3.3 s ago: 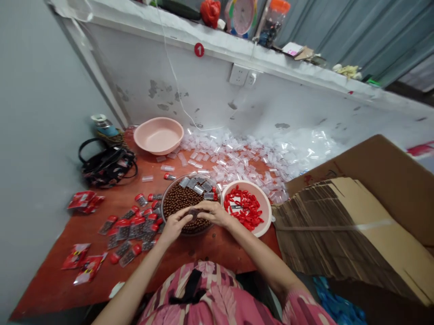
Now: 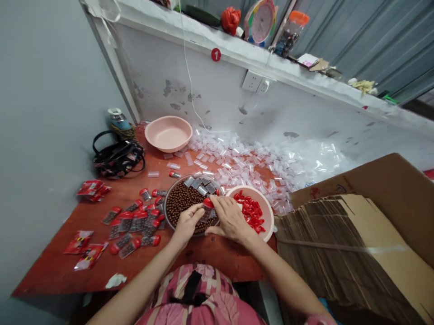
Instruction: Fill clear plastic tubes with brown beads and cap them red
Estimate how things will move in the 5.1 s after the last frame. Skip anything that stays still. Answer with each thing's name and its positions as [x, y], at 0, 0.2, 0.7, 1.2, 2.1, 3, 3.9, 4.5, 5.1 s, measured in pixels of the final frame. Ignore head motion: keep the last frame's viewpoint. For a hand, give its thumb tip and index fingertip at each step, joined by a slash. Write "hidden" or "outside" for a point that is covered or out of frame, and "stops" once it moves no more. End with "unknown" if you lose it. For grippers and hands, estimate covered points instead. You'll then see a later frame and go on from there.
clear tube of brown beads: [205, 210] [206, 209] [191, 207] hidden hidden hidden hidden hidden hidden
red plastic cap: [208, 203] [208, 201] [193, 198] hidden hidden hidden hidden hidden hidden
clear tube of brown beads: hidden hidden hidden hidden [187, 214] [190, 211] [197, 218] [206, 219] [212, 224]
left hand: [205, 210]/[208, 204] [205, 208]/[209, 202] [189, 204]/[189, 199] [166, 210]/[166, 205] [193, 220]/[190, 211] [188, 213]/[188, 205] [195, 221]/[194, 214] [205, 220]/[205, 215] [211, 225]/[213, 219]
right hand: [207, 227]/[210, 196] [204, 220]/[210, 194] [199, 215]/[206, 191] [207, 209]/[207, 203] [195, 219]/[189, 216] [193, 215]/[189, 206] [200, 219]/[201, 216] [253, 227]/[252, 225] [251, 224]/[251, 222]

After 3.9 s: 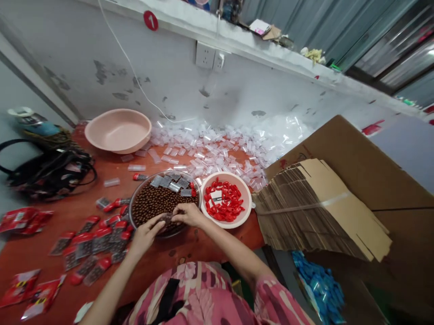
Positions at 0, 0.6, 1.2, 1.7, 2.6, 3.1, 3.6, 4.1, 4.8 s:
clear tube of brown beads: [167, 219] [178, 218] [183, 222] [182, 216] [182, 220] [174, 219] [173, 217] [132, 223] hidden
red plastic cap: hidden hidden hidden [188, 211] [188, 216] [179, 213] [171, 208] [131, 214] hidden
left hand: [165, 223]/[165, 216] [175, 219]/[177, 214] [181, 223]/[184, 216] [186, 222]/[190, 214] [186, 224]/[193, 223] [176, 218]/[181, 214] [170, 214]/[175, 209] [131, 220]/[132, 217] [124, 244]/[130, 238]
right hand: [171, 219]/[172, 216] [233, 210]/[231, 208] [230, 208]/[230, 206] [196, 218]/[190, 209] [194, 223]/[188, 217] [181, 224]/[171, 204] [173, 221]/[170, 201] [170, 202]/[171, 190] [173, 194]/[171, 192]

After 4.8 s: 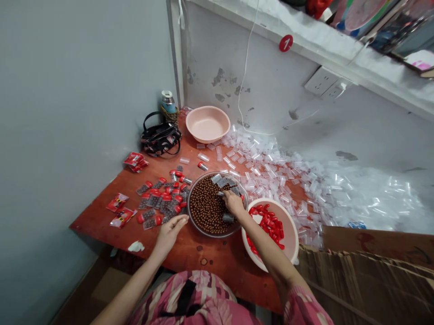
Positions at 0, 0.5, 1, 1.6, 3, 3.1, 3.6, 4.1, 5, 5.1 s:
clear tube of brown beads: [221, 194] [216, 200] [218, 209] [229, 216] [239, 228] [238, 231] [240, 234] [240, 234] [234, 235] [233, 235]
red plastic cap: hidden hidden hidden hidden [264, 233] [265, 231] [246, 234] [252, 235] [240, 224] [238, 222]
left hand: [185, 220]/[187, 216] [191, 226]/[194, 223] [216, 212]/[218, 205] [227, 220]/[230, 210] [237, 229]/[238, 225] [236, 224]/[240, 226] [240, 232]/[242, 228] [237, 239]/[241, 232] [236, 237]/[236, 242] [234, 234]/[235, 234]
right hand: [227, 197]/[224, 194] [216, 203]/[212, 200] [218, 216]/[218, 209] [241, 216]/[238, 207] [263, 234]/[263, 232] [265, 233]/[265, 228] [247, 237]/[244, 226] [256, 243]/[254, 229] [243, 244]/[231, 227] [239, 242]/[234, 221]

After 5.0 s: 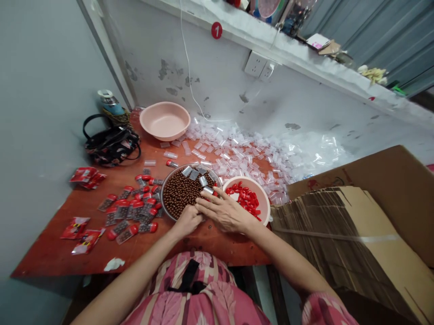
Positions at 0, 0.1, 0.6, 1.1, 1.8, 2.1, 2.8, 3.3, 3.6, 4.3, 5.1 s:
clear tube of brown beads: [205, 212] [205, 213] [204, 208] [175, 204] hidden hidden hidden hidden hidden hidden hidden
red plastic cap: [209, 201] [208, 201] [203, 198] [176, 196] hidden hidden hidden hidden hidden hidden hidden
clear tube of brown beads: hidden hidden hidden hidden hidden [191, 191] [185, 191] [202, 201] [202, 198] [213, 206] [213, 204]
left hand: [208, 214]/[210, 218] [206, 211]/[209, 212] [202, 206]/[205, 201] [175, 201]/[175, 198] [153, 216]/[155, 213] [169, 207]/[169, 201] [188, 196]/[187, 191] [202, 202]/[200, 196] [202, 201]/[201, 196] [214, 204]/[216, 200] [214, 206]/[215, 201]
right hand: [214, 216]/[199, 204] [210, 216]/[201, 199] [201, 212]/[205, 192] [199, 201]/[202, 183] [190, 193]/[187, 191] [190, 197]/[187, 188] [223, 190]/[220, 187] [237, 203]/[236, 204] [233, 201]/[233, 203] [224, 213]/[220, 208] [225, 206]/[224, 203]

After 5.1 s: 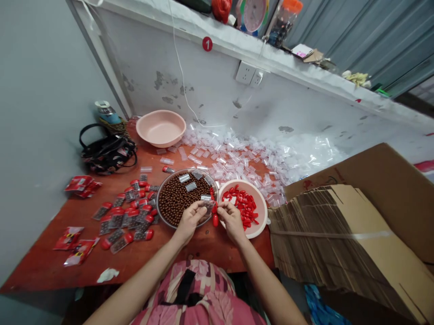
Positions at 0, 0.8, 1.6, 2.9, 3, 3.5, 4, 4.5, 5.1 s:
clear tube of brown beads: [207, 208] [208, 210] [207, 207] [188, 209] [176, 205] hidden hidden hidden hidden
red plastic cap: [215, 209] [214, 207] [209, 199] [188, 201] [177, 198] hidden hidden hidden hidden
clear tube of brown beads: hidden hidden hidden hidden hidden [186, 185] [183, 196] [183, 200] [190, 204]
left hand: [207, 209]/[209, 204] [205, 213]/[209, 207] [206, 206]/[207, 202] [180, 208]/[183, 202] [170, 205]/[172, 200] [141, 205]/[141, 200] [162, 215]/[164, 209] [179, 203]/[181, 198] [188, 206]/[191, 200]
right hand: [219, 209]/[218, 206] [216, 212]/[214, 210] [203, 214]/[210, 195] [192, 193]/[186, 201] [191, 187]/[189, 195] [189, 187]/[190, 183] [184, 199]/[181, 198] [186, 204]/[185, 198] [199, 196]/[194, 192]

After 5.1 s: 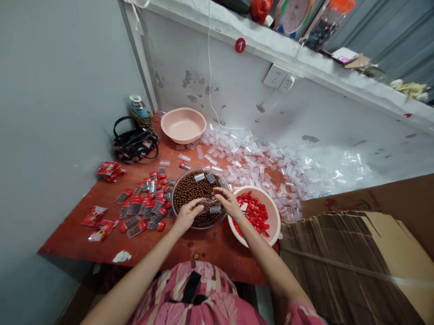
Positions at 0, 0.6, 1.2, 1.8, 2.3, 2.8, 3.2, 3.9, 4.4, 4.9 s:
clear tube of brown beads: [205, 205] [197, 206] [215, 213] [218, 212] [225, 217] [223, 220] [219, 217] [218, 214] [214, 215] [215, 208]
red plastic cap: hidden hidden hidden hidden [233, 217] [226, 226] [219, 233] [233, 205] [221, 213] [221, 205]
left hand: [203, 206]/[206, 200] [196, 208]/[197, 201] [215, 214]/[215, 210] [218, 213]/[220, 211] [226, 216]/[230, 213] [224, 218]/[228, 216] [220, 214]/[224, 212] [217, 217]/[222, 213] [214, 215]/[219, 210] [216, 209]/[220, 204]
right hand: [214, 198]/[209, 193] [202, 211]/[200, 209] [252, 210]/[250, 210] [247, 202]/[246, 201] [236, 216]/[236, 217] [226, 228]/[224, 224] [221, 226]/[217, 221] [234, 211]/[232, 201] [224, 218]/[220, 210] [224, 210]/[223, 203]

